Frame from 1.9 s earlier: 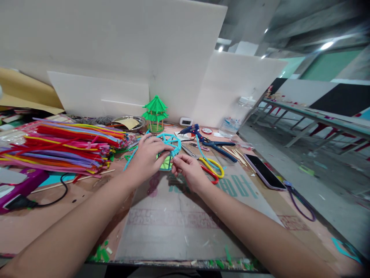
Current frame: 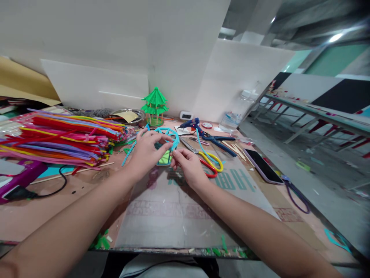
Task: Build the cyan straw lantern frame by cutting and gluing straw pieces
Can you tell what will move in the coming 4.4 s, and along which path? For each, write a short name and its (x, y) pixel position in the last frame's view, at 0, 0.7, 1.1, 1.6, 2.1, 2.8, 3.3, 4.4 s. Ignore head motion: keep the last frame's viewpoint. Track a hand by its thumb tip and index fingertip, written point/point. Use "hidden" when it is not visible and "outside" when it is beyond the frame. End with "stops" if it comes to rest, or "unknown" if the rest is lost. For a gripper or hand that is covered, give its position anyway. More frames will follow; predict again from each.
cyan straw lantern frame: (165, 146) (166, 145) (167, 146) (167, 146) (167, 146) (164, 142) (160, 140) (160, 141)
green model pagoda: (155, 107) (155, 107) (155, 107) (155, 107) (155, 107) (155, 107) (156, 109) (161, 81)
left hand: (171, 143)/(171, 142) (171, 145)/(170, 147) (167, 147)/(165, 149) (168, 147)/(166, 148) (169, 146)/(169, 147) stops
right hand: (173, 151)/(172, 158) (177, 150)/(173, 156) (178, 151)/(179, 151) (176, 151)/(177, 151) (177, 151)/(177, 150) (166, 102)/(172, 90) (151, 93)/(157, 96) (173, 44)/(161, 42)

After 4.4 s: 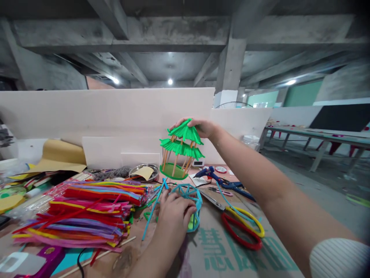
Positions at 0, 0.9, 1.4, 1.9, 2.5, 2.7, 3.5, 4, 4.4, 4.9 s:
green model pagoda: (180, 149) (175, 160) stops
right hand: (186, 126)/(177, 126) (168, 149)/(174, 150) (171, 146)/(180, 154) (167, 148)/(178, 155) (178, 142)/(183, 142) (199, 153)/(199, 157) (209, 226)/(208, 231) (209, 227)/(209, 233) (200, 220)/(203, 233) (198, 222)/(197, 229)

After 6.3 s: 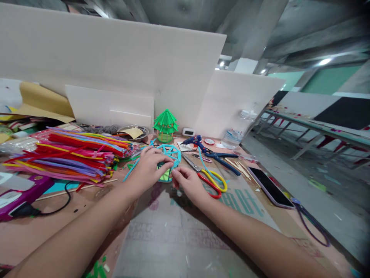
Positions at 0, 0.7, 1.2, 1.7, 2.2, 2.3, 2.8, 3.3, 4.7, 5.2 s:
right hand: (172, 170)/(173, 178) (172, 171)/(174, 179) (171, 171)/(172, 177) (172, 170)/(171, 178) (173, 170)/(169, 169) (174, 170)/(169, 172) (175, 170)/(171, 175) stops

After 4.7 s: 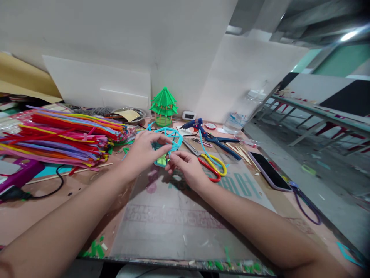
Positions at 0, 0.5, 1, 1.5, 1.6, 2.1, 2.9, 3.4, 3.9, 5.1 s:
left hand: (171, 146)/(170, 145) (171, 145)/(170, 144) (168, 144)/(167, 142) (171, 150)/(168, 147) (171, 150)/(167, 148) (168, 149)/(172, 148) (171, 148)/(169, 149) (169, 147)/(169, 148) (170, 147)/(172, 147) (165, 140)/(165, 140)
right hand: (170, 155)/(168, 160) (169, 155)/(169, 160) (172, 154)/(167, 153) (174, 154)/(172, 157) (171, 154)/(171, 156) (171, 154)/(171, 156) (169, 156)/(169, 159) (172, 154)/(169, 160) (169, 155)/(169, 159) (179, 148)/(181, 153)

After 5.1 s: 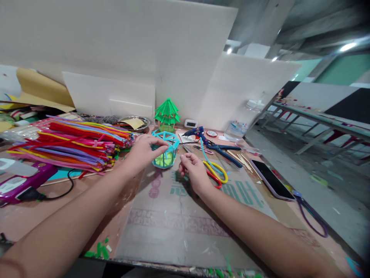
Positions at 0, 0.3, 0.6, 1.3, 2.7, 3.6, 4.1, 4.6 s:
left hand: (168, 147)/(168, 147) (163, 142)/(162, 142) (168, 146)/(167, 146) (175, 155)/(175, 155) (158, 149)/(164, 144) (169, 162)/(167, 140) unknown
right hand: (181, 155)/(182, 159) (180, 156)/(180, 160) (180, 155)/(181, 160) (171, 162)/(171, 168) (177, 173)/(181, 176) (202, 149)/(210, 158) (222, 141)/(225, 151) (187, 168)/(188, 166)

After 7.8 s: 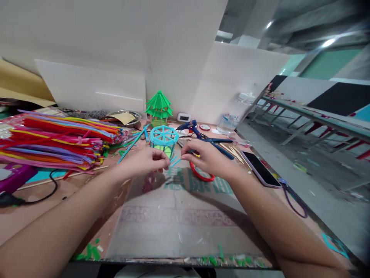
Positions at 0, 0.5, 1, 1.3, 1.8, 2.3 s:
long cyan straw piece: (176, 161) (173, 164) (171, 164) (171, 164) (172, 164) (176, 154)
left hand: (170, 164)/(168, 168) (173, 163)/(168, 171) (174, 163)/(169, 172) (174, 164)/(170, 171) (176, 163)/(170, 172) (176, 159)/(173, 165)
right hand: (181, 156)/(182, 157) (177, 160)/(176, 162) (178, 160)/(174, 160) (177, 161)/(173, 161) (177, 161)/(175, 163) (185, 152)/(184, 153)

